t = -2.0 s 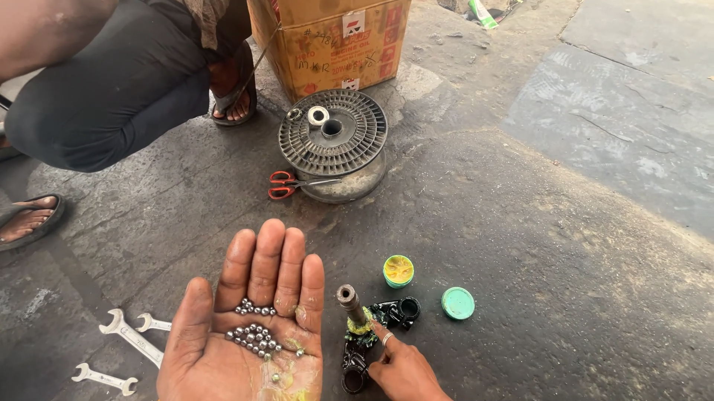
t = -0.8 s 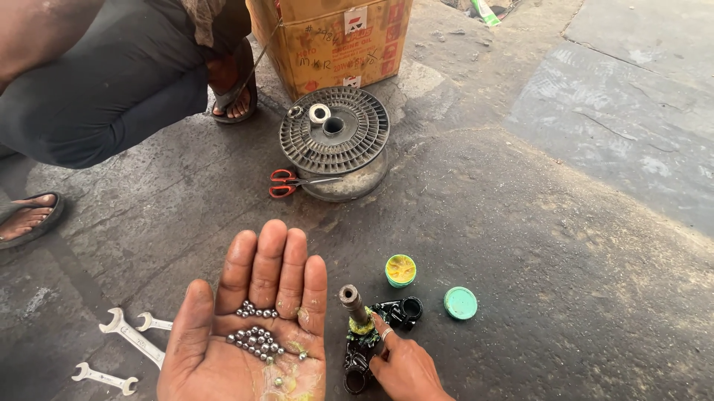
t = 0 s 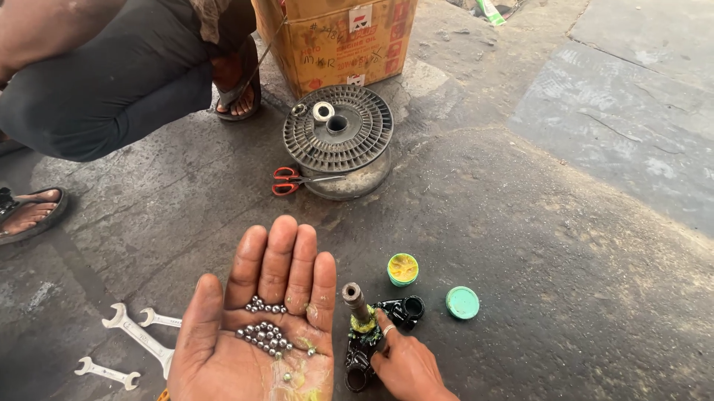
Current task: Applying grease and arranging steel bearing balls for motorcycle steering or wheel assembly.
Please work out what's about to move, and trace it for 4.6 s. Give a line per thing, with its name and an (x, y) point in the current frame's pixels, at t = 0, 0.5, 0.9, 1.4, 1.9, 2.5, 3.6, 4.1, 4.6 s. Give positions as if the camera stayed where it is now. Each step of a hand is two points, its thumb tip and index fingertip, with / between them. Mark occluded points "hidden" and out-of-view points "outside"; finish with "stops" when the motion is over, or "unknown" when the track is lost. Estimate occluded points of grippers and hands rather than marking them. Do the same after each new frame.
steel bearing balls: (266, 330) (268, 331) (268, 331) (270, 335) (286, 335) (290, 336) (283, 339) (284, 349) (291, 343)
left hand: (202, 278)/(257, 237) (207, 280)/(260, 238) (206, 279)/(259, 237) (220, 286)/(269, 243) (240, 288)/(290, 249) (245, 285)/(300, 245) (229, 286)/(284, 228) (237, 284)/(298, 229) (238, 282)/(295, 227)
right hand: (381, 361)/(383, 309) (379, 373)/(382, 326) (380, 354)/(382, 311) (379, 357)/(382, 323) (357, 363)/(369, 329) (402, 364)/(391, 327) (502, 356)/(476, 326) (434, 373)/(367, 291) (478, 359)/(440, 315)

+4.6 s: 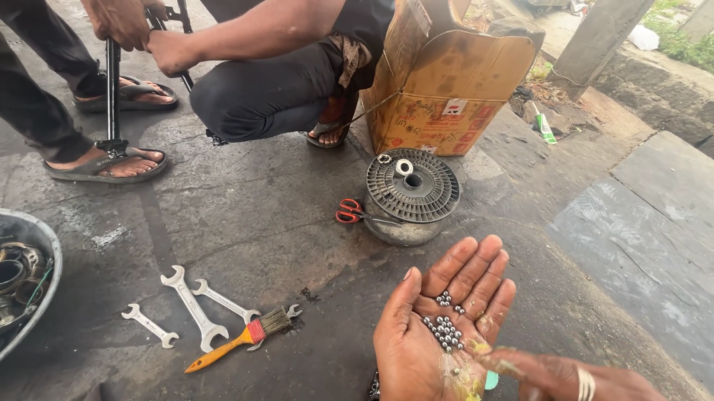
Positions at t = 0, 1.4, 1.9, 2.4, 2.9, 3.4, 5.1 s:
steel bearing balls: (445, 325) (425, 320) (404, 313) (410, 312) (422, 310) stops
left hand: (409, 270)/(469, 244) (386, 268)/(435, 244) (370, 266)/(413, 242) (373, 260)/(422, 240) (384, 259)/(435, 237) (386, 257)/(439, 237) (387, 263)/(433, 243)
right hand: outside/(508, 357) outside/(467, 378) outside/(470, 370) (397, 400)/(415, 364) (399, 398)/(424, 361) outside/(426, 354) outside/(460, 396)

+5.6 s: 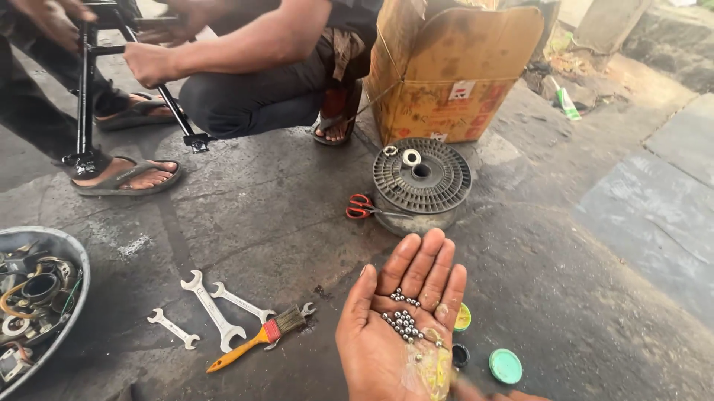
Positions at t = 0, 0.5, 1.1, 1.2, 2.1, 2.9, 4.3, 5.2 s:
steel bearing balls: (404, 319) (417, 317) (431, 331) (430, 329) (402, 314) (361, 291) (421, 314) (418, 314)
left hand: (361, 266)/(413, 243) (378, 264)/(433, 235) (369, 269)/(454, 246) (368, 272)/(452, 247) (347, 270)/(408, 243) (308, 245)/(365, 216) (374, 258)/(437, 220) (368, 257)/(424, 216)

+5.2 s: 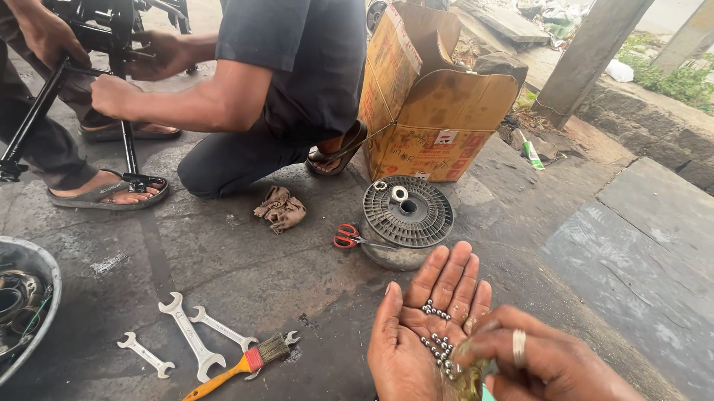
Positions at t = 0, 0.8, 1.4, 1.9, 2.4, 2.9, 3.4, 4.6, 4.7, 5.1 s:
steel bearing balls: (437, 340) (436, 339) (438, 342) (434, 342) (430, 343) (405, 343) (433, 344) stops
left hand: (391, 285)/(444, 250) (390, 286)/(446, 252) (389, 285)/(444, 251) (383, 287)/(434, 250) (381, 290)/(430, 255) (359, 288)/(412, 259) (383, 283)/(441, 258) stops
right hand: (503, 381)/(471, 365) (490, 391)/(454, 372) (499, 383)/(466, 360) (495, 396)/(469, 375) outside/(472, 379) outside (410, 394)/(409, 392) outside/(413, 389) outside/(414, 387) (440, 334)/(432, 303)

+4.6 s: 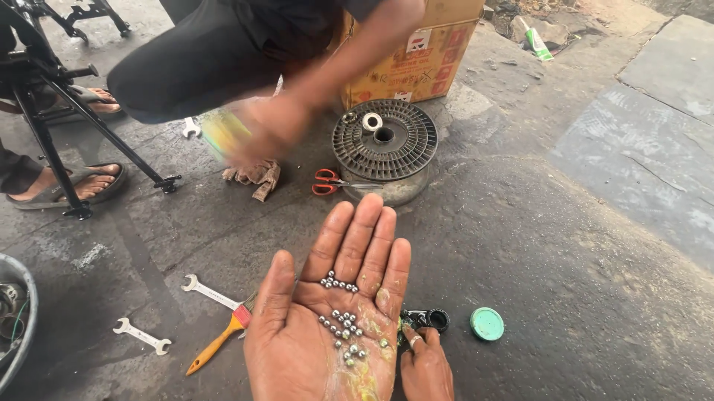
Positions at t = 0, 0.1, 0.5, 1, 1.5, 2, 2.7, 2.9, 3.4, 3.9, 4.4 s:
steel bearing balls: (343, 319) (344, 322) (342, 321) (333, 298) (381, 296) (397, 302) (395, 301) (393, 300) (389, 300) (381, 301) (375, 297)
black steering stem with yoke: (406, 327) (406, 327) (403, 323) (398, 315) hidden hidden hidden hidden hidden hidden hidden
left hand: (278, 255)/(349, 210) (279, 257)/(347, 212) (275, 255)/(345, 207) (270, 238)/(336, 195) (323, 234)/(393, 198) (345, 243)/(409, 204) (345, 250)/(402, 214) (346, 250)/(401, 213) (338, 253)/(393, 213) (332, 253)/(382, 218) (326, 253)/(375, 219)
right hand: (411, 353)/(407, 328) (411, 355)/(408, 326) (399, 281)/(399, 245) (378, 239)/(370, 230) (490, 332)/(473, 293) (459, 353)/(432, 324) (443, 340)/(438, 320) (443, 352)/(438, 332) (440, 359)/(420, 334) (442, 369)/(417, 338) (428, 363)/(419, 342)

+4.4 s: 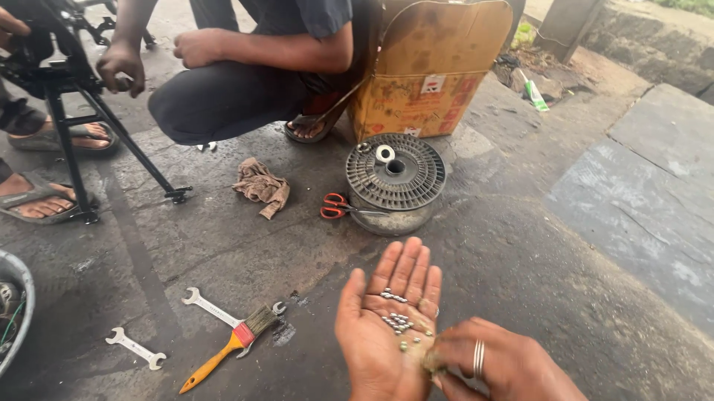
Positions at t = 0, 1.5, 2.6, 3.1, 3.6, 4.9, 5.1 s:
right hand: (443, 384)/(435, 363) (413, 358)/(412, 330) (422, 348)/(414, 316) (404, 360)/(413, 329) (391, 368)/(404, 332) (401, 363)/(412, 325) (395, 374)/(403, 330)

